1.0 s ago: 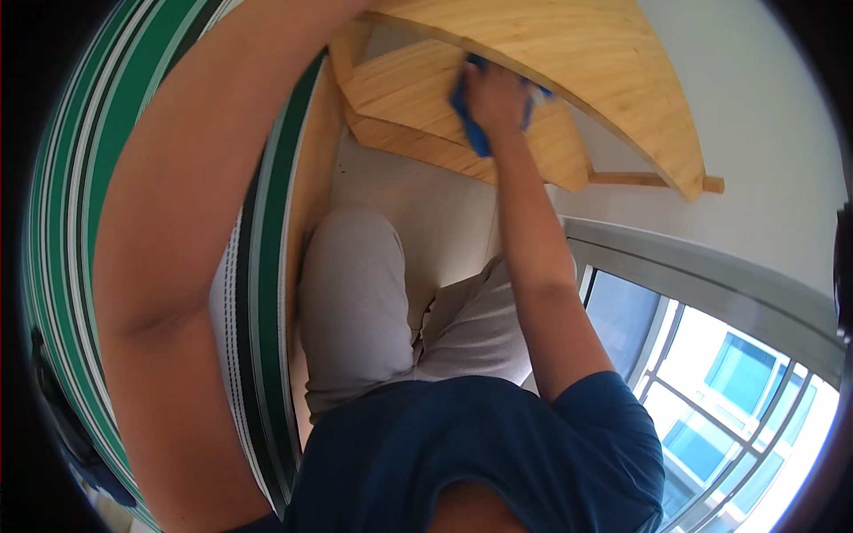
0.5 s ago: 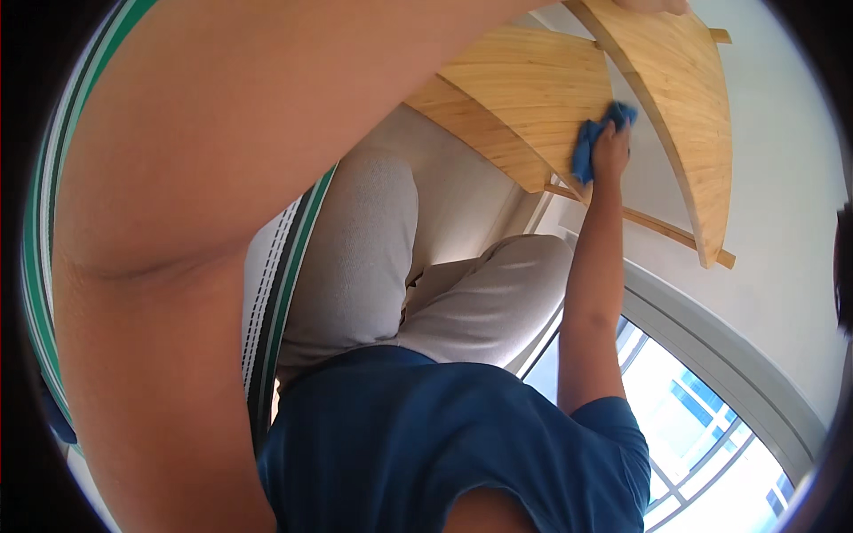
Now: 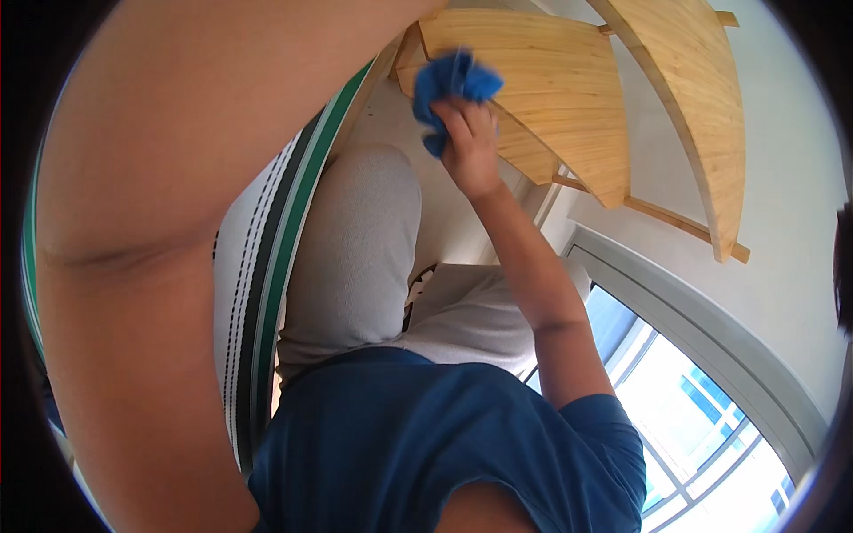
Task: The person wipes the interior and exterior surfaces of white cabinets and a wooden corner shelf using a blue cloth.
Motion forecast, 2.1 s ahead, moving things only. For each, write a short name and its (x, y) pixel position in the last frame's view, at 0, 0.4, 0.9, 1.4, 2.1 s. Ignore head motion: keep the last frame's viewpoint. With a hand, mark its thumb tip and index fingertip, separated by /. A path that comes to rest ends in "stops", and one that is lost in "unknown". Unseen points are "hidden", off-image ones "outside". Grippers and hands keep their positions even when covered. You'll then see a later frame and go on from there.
blue cloth: (450, 91) (448, 129) (443, 128) (437, 126) (625, 222)
left hand: outside (688, 19)/outside (699, 25)/outside (724, 47)/(734, 30) unknown
right hand: (456, 126)/(443, 103) (456, 109)/(466, 108) (501, 122)/(509, 117) (460, 135)/(458, 117) (658, 196)/(659, 194)

